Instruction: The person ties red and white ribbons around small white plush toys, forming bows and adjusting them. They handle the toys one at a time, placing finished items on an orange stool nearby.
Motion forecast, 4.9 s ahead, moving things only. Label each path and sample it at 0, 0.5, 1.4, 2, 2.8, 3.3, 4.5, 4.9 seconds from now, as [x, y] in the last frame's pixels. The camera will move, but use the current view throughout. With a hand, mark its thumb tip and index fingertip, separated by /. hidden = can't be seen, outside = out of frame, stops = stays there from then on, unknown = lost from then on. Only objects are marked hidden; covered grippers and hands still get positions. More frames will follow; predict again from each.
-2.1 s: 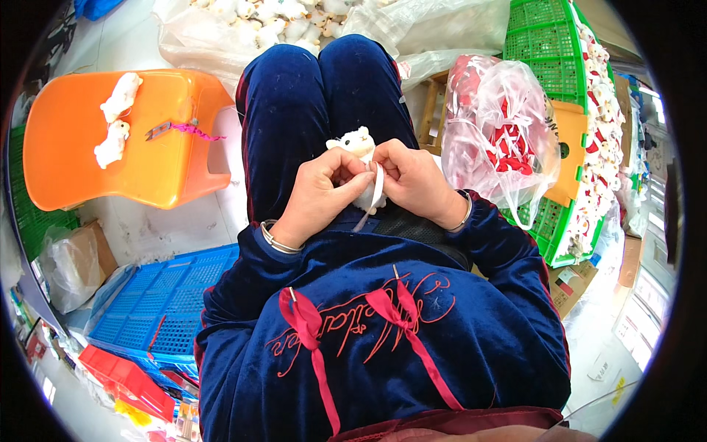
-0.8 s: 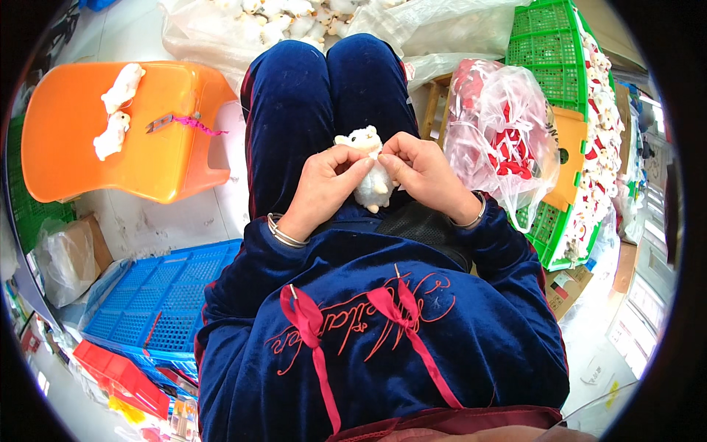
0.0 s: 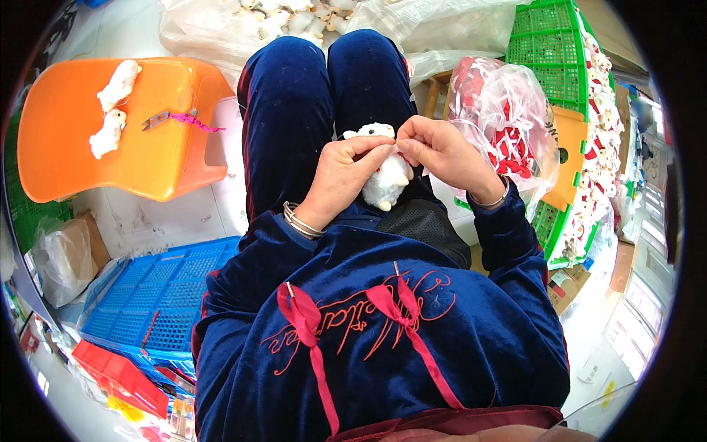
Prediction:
pale pink-white ribbon: [394, 148] [393, 147] [410, 168] [405, 166] [408, 170] [403, 147] hidden [400, 146]
right hand: [399, 144]/[399, 149] [399, 143]/[399, 146] [428, 163]/[430, 158] [403, 163]/[402, 165] [407, 171]/[408, 172] [406, 154]/[404, 151] [401, 142]/[403, 138] [406, 152]/[405, 151]

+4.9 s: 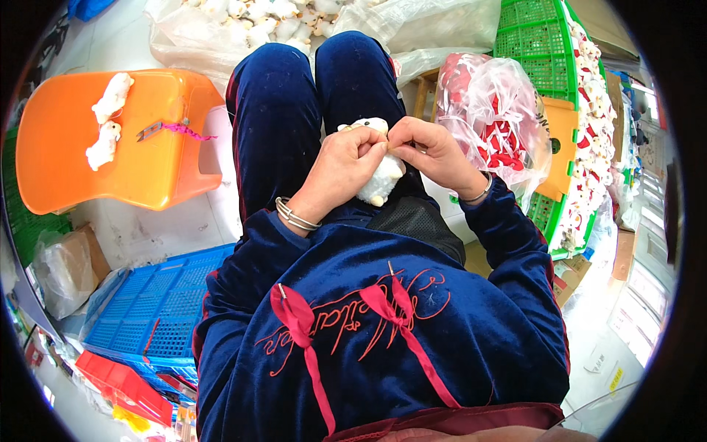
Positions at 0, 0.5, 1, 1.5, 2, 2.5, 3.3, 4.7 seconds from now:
left hand: [384, 147]/[382, 144] [382, 148]/[381, 147] [382, 152]/[379, 150] [383, 154]/[378, 152] [381, 152]/[380, 152] [380, 153]/[380, 148] [375, 156]/[373, 156] [370, 156]/[366, 154]

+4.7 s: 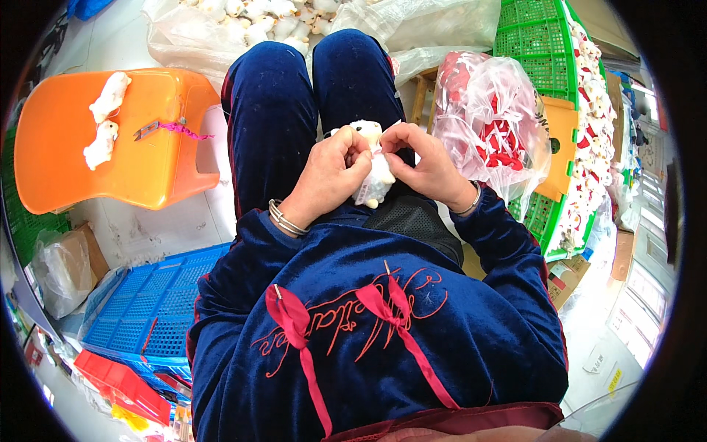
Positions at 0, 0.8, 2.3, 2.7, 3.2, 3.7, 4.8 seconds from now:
white plush toy with red cape: [372, 166] [373, 166] [366, 166] [365, 164] [363, 167] [357, 171] [328, 86]
pale pink-white ribbon: [374, 154] [375, 150] [370, 156] [370, 159] [368, 163] [362, 170] [334, 96]
left hand: [367, 155]/[363, 153] [370, 153]/[367, 150] [361, 158]/[349, 160] [367, 172]/[344, 161] [365, 175]/[345, 171] [353, 165]/[347, 174] [323, 103]/[319, 108]
right hand: [385, 159]/[384, 139] [384, 156]/[378, 137] [385, 172]/[384, 162] [389, 197]/[389, 182] [375, 169]/[377, 161] [370, 173]/[374, 171] [353, 90]/[357, 93]

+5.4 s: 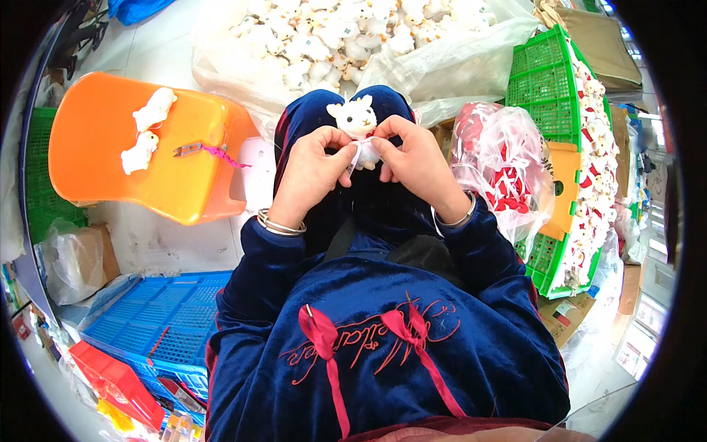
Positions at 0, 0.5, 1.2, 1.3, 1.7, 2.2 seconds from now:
white plush toy with red cape: [359, 134] [362, 139] [375, 133] stops
pale pink-white ribbon: [361, 145] [364, 151] [379, 147] [387, 149] [389, 149] [382, 145]
left hand: [357, 145]/[352, 148] [358, 153]/[358, 151] [372, 143]/[373, 150] [378, 144]/[376, 151] [383, 142]/[381, 150] [374, 136]/[375, 147]
right hand: [375, 142]/[378, 147] [376, 147]/[378, 147] [391, 140]/[393, 146] [397, 139]/[400, 143] [398, 142]/[396, 147] [392, 136]/[392, 142]

